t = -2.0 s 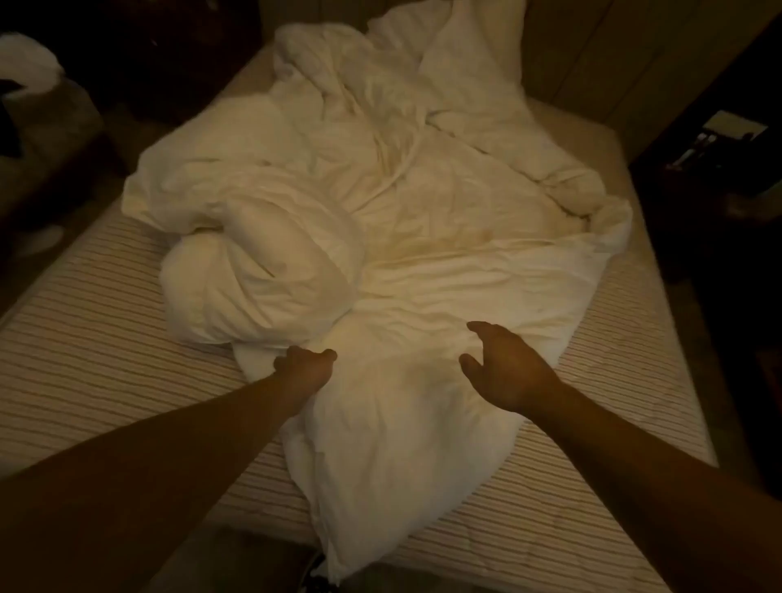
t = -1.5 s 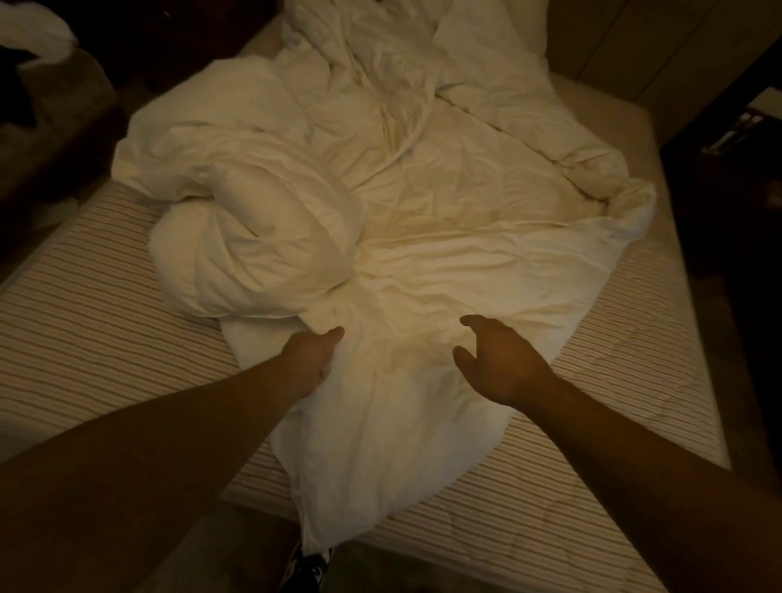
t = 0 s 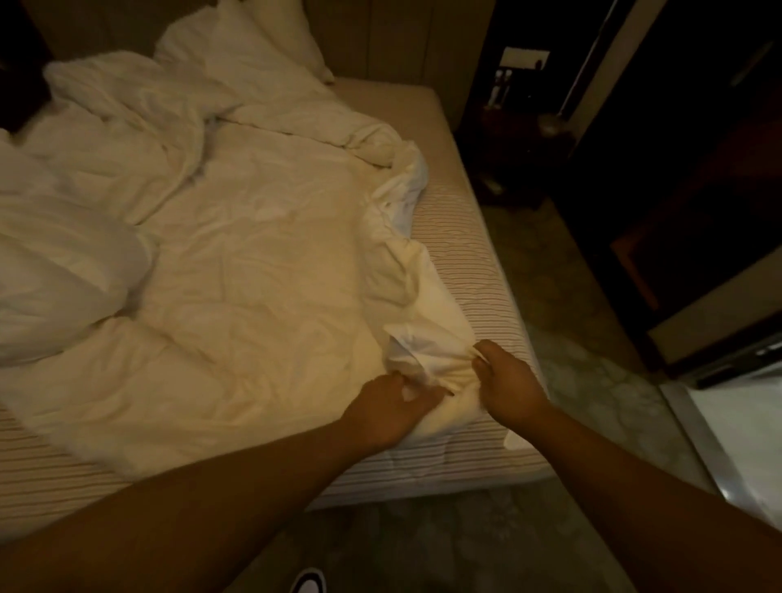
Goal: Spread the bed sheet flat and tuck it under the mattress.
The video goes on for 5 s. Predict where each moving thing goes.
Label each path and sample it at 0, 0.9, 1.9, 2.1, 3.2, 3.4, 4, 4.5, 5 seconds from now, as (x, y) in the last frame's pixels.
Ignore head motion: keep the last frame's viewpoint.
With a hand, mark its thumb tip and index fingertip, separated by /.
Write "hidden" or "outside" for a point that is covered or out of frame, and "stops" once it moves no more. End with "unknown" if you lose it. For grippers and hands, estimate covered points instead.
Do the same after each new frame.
white duvet: (226, 251) (511, 277) (622, 298) (645, 325) (208, 260) stops
left hand: (442, 387)/(426, 382) (660, 407)/(611, 391) (682, 450)/(649, 434) (695, 470)/(663, 451) (600, 178)/(568, 176) (579, 141)/(550, 140) (533, 67)/(509, 69) (474, 52)/(454, 58) (400, 73)/(388, 87)
right hand: (475, 358)/(467, 354) (644, 387)/(631, 388) (693, 413)/(678, 417) (708, 431)/(701, 438) (639, 136)/(623, 125) (620, 103)/(605, 98) (559, 43)/(546, 38) (497, 33)/(485, 29) (420, 41)/(409, 39)

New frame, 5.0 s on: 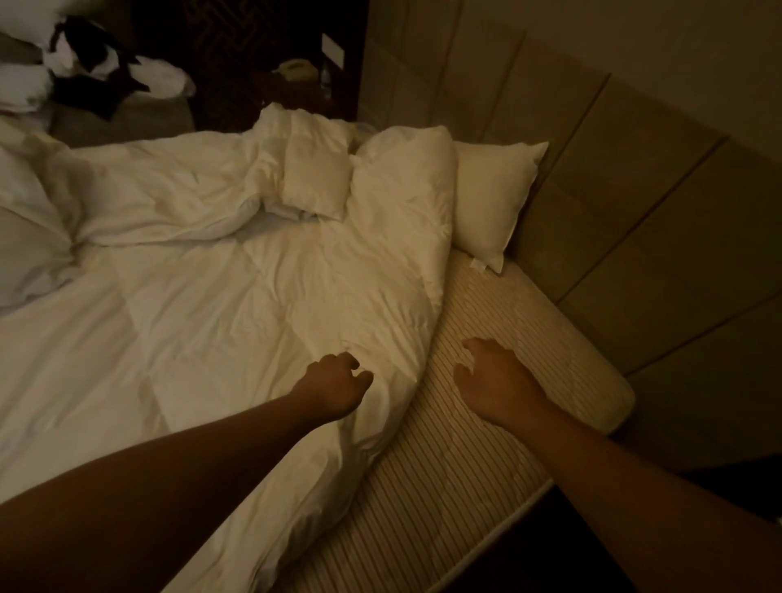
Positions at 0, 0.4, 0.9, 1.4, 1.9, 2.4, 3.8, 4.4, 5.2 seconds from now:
white duvet: (202, 306) (202, 306) (279, 323) (317, 344) (320, 343) (329, 322) (435, 301) (540, 317) (536, 343)
left hand: (369, 368)/(352, 361) (362, 357)/(357, 368) (379, 372)/(342, 368) (480, 484)/(459, 478) (446, 447)/(440, 449) (416, 357)/(383, 385) (599, 411)/(587, 404) (663, 440)/(654, 393) unknown
right hand: (457, 362)/(466, 339) (429, 355)/(435, 347) (426, 363)/(429, 354) (405, 372)/(433, 336) (470, 400)/(465, 375) (469, 442)/(468, 425) (566, 356)/(560, 344) (659, 364)/(659, 362) unknown

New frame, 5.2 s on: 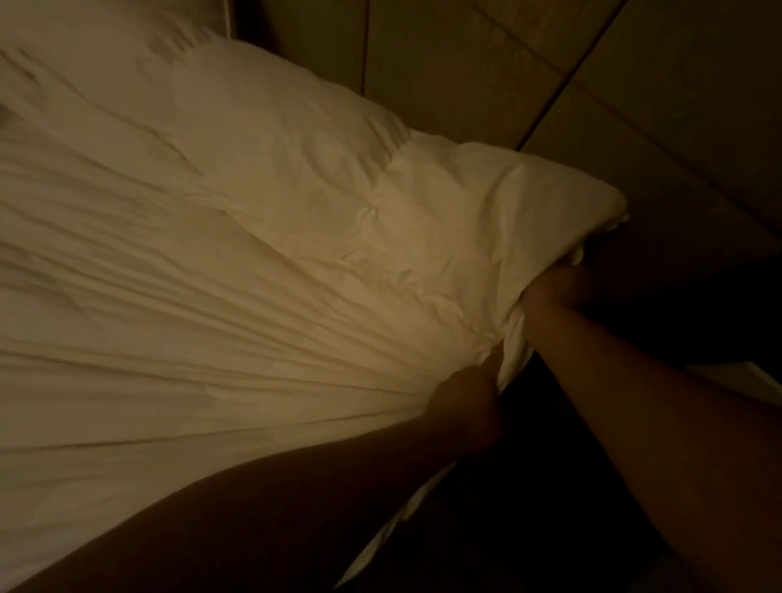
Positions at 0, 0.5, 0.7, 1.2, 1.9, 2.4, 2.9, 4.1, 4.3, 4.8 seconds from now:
white duvet: (146, 261) (204, 272) (231, 265) (272, 269) (258, 275) (50, 369) (50, 369) outside outside outside

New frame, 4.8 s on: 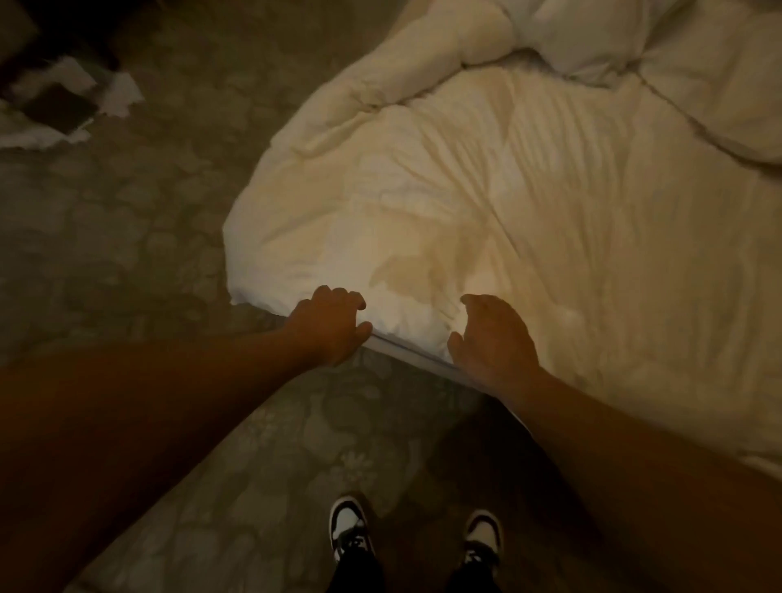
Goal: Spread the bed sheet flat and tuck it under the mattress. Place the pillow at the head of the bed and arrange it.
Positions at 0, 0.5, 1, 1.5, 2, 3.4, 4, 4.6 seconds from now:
white duvet: (550, 208) (550, 208) (550, 208) (379, 214) (347, 205) (606, 99) stops
left hand: (372, 320)/(362, 300) (277, 268)/(275, 257) (272, 252)/(280, 229) (270, 274)/(287, 245) (209, 264)/(227, 256) outside outside outside
right hand: (449, 327)/(463, 293) (346, 252)/(366, 223) (313, 266)/(346, 214) (332, 286)/(351, 265) (270, 276)/(279, 280) outside outside outside

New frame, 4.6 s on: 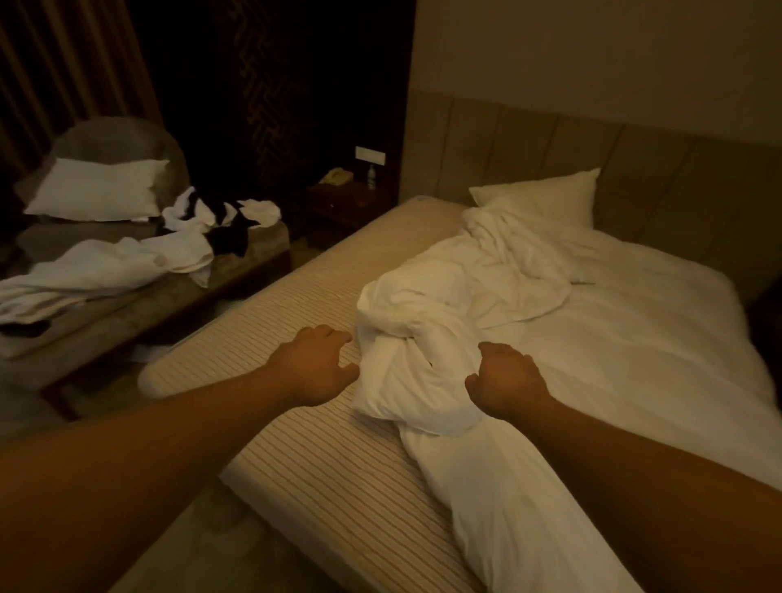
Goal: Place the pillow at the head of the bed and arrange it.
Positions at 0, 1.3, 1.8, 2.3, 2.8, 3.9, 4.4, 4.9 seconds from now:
white duvet: (562, 355) (499, 344) (462, 372) (406, 385) (362, 381) (293, 344) (468, 353) (574, 359)
left hand: (361, 361)/(349, 327) (369, 310)/(366, 310) (287, 312)/(300, 311) (181, 308)/(198, 312) (118, 301)/(135, 313) (128, 291)/(139, 296) unknown
right hand: (469, 371)/(483, 346) (357, 332)/(377, 325) (256, 339)/(281, 318) (194, 373)/(200, 401) (157, 353)/(171, 407) (76, 305)/(93, 301) (130, 326)/(147, 327) (123, 317)/(143, 314)

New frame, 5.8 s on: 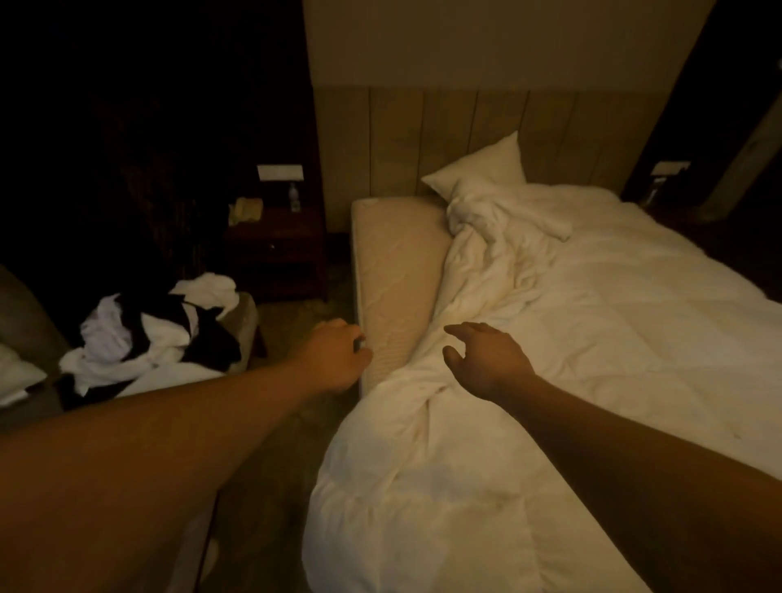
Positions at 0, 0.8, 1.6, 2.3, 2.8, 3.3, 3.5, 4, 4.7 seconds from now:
left hand: (369, 347)/(360, 340) (261, 216)/(262, 211) (351, 167)/(350, 164) (371, 135)/(374, 133) (397, 136)/(399, 139) (416, 144)/(418, 145) (422, 149)/(422, 154) (441, 179)/(433, 179) (456, 147)/(461, 143)
right hand: (446, 346)/(447, 323) (312, 224)/(325, 207) (386, 170)/(395, 165) (400, 141)/(410, 138) (421, 143)/(431, 141) (432, 150)/(442, 148) (434, 158)/(444, 157) (436, 185)/(453, 186) (446, 166)/(449, 171)

